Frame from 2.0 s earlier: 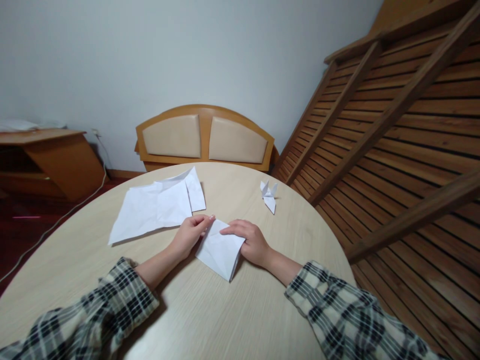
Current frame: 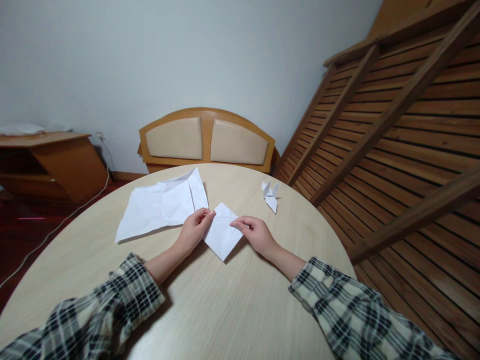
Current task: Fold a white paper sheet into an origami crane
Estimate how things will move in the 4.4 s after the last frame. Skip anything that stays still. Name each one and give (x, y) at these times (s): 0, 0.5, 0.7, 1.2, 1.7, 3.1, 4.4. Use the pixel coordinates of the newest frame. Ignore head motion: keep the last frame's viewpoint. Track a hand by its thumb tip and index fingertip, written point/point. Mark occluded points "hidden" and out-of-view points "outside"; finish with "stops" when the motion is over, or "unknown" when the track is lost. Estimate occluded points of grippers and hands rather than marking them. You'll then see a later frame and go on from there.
folded white origami paper: (223, 232) (225, 223) (225, 224) (226, 223) (224, 220) (228, 224) (232, 232)
left hand: (216, 213)/(214, 220) (220, 217)/(216, 220) (218, 217)/(214, 220) (218, 216)/(215, 220) (212, 215)/(208, 206) (226, 239)/(228, 231) (228, 244)/(232, 235)
right hand: (233, 223)/(229, 225) (237, 218)/(233, 217) (236, 218)/(232, 218) (238, 218)/(233, 215) (239, 218)/(234, 215) (242, 225)/(235, 219) (246, 226)/(238, 225)

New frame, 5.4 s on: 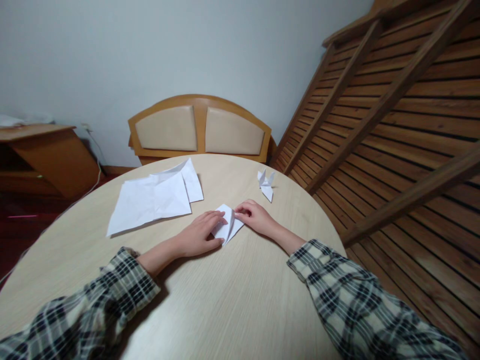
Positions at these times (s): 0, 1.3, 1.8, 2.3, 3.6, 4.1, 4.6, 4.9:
left hand: (221, 241)/(226, 226) (219, 241)/(229, 218) (218, 239)/(229, 223) (225, 236)/(227, 227) (225, 242)/(227, 224) (224, 242)/(226, 216) (226, 243)/(229, 223) (229, 242)/(229, 222)
right hand: (234, 215)/(234, 215) (233, 220)/(231, 217) (233, 220)/(230, 218) (233, 220)/(231, 218) (223, 231)/(234, 220) (230, 220)/(238, 215) (242, 212)/(241, 212) (235, 214)/(232, 214)

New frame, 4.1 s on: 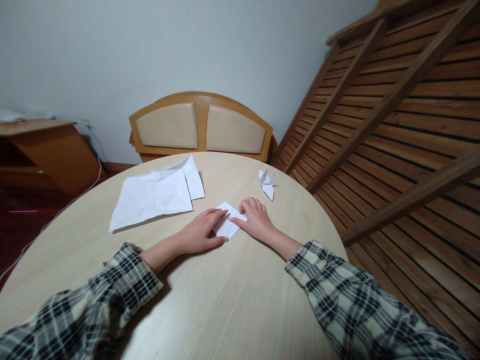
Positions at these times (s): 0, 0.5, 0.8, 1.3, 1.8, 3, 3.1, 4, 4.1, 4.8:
left hand: (226, 240)/(227, 213) (227, 240)/(231, 220) (230, 240)/(231, 220) (224, 223)/(227, 217) (205, 222)/(222, 216) (210, 228)/(222, 224) (211, 228)/(224, 226) (219, 218)/(216, 224) (218, 218)/(217, 222) (214, 221)/(217, 225)
right hand: (231, 218)/(240, 213) (243, 210)/(242, 210) (237, 212)/(234, 212) (232, 218)/(230, 217) (235, 218)/(229, 217) (236, 216)/(229, 216) (236, 217)/(229, 216) (234, 219)/(228, 217) stops

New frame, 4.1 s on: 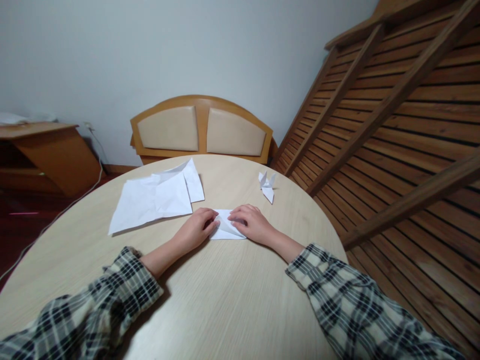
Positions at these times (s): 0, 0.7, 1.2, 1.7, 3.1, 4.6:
left hand: (218, 221)/(216, 226) (214, 224)/(217, 228) (218, 227)/(219, 228) (223, 231)/(219, 231) (227, 250)/(223, 225) (215, 225)/(214, 218)
right hand: (232, 223)/(228, 221) (232, 223)/(227, 223) (232, 226)/(227, 226) (231, 225)/(227, 226) (229, 229)/(227, 226) (223, 244)/(225, 224)

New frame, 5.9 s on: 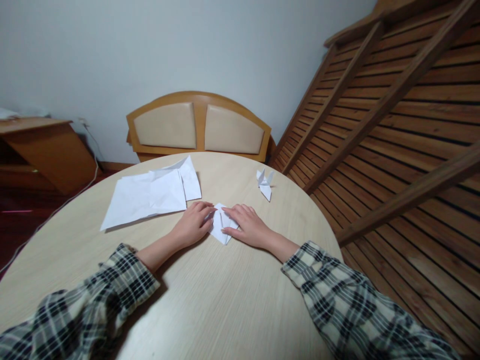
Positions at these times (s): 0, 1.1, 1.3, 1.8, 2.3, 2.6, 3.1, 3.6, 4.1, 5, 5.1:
left hand: (211, 219)/(218, 212) (207, 224)/(213, 227) (207, 224)/(214, 227) (208, 224)/(213, 227) (207, 222)/(213, 229) (207, 226)/(213, 228) (220, 240)/(216, 226) (219, 230)/(215, 225) (214, 227)/(213, 228) (209, 211)/(209, 215) (211, 213)/(210, 213)
right hand: (221, 230)/(221, 209) (225, 219)/(225, 210) (227, 217)/(228, 211) (232, 216)/(234, 211) (237, 221)/(231, 219) (237, 221)/(231, 219) (235, 221)/(231, 220) (237, 219)/(231, 219) (239, 215)/(231, 220) (230, 220)/(227, 221) (230, 218)/(228, 221)

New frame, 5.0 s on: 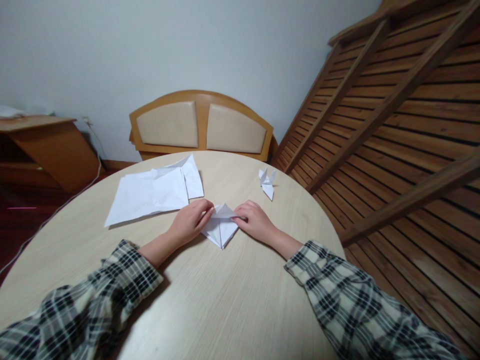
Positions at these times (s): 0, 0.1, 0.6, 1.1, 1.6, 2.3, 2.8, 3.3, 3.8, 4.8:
left hand: (212, 210)/(212, 213) (213, 211)/(212, 211) (212, 212)/(212, 209) (211, 211)/(209, 215) (212, 210)/(203, 218) (214, 210)/(220, 209) (218, 218)/(222, 215) (221, 226)/(218, 223) (218, 222)/(218, 218) (218, 223)/(212, 222)
right hand: (232, 218)/(229, 220) (233, 217)/(230, 220) (235, 212)/(235, 218) (237, 213)/(235, 214) (239, 214)/(235, 216) (243, 211)/(243, 214) (241, 212)/(238, 213) (237, 214)/(231, 213) (234, 217)/(230, 217) (237, 213)/(233, 217)

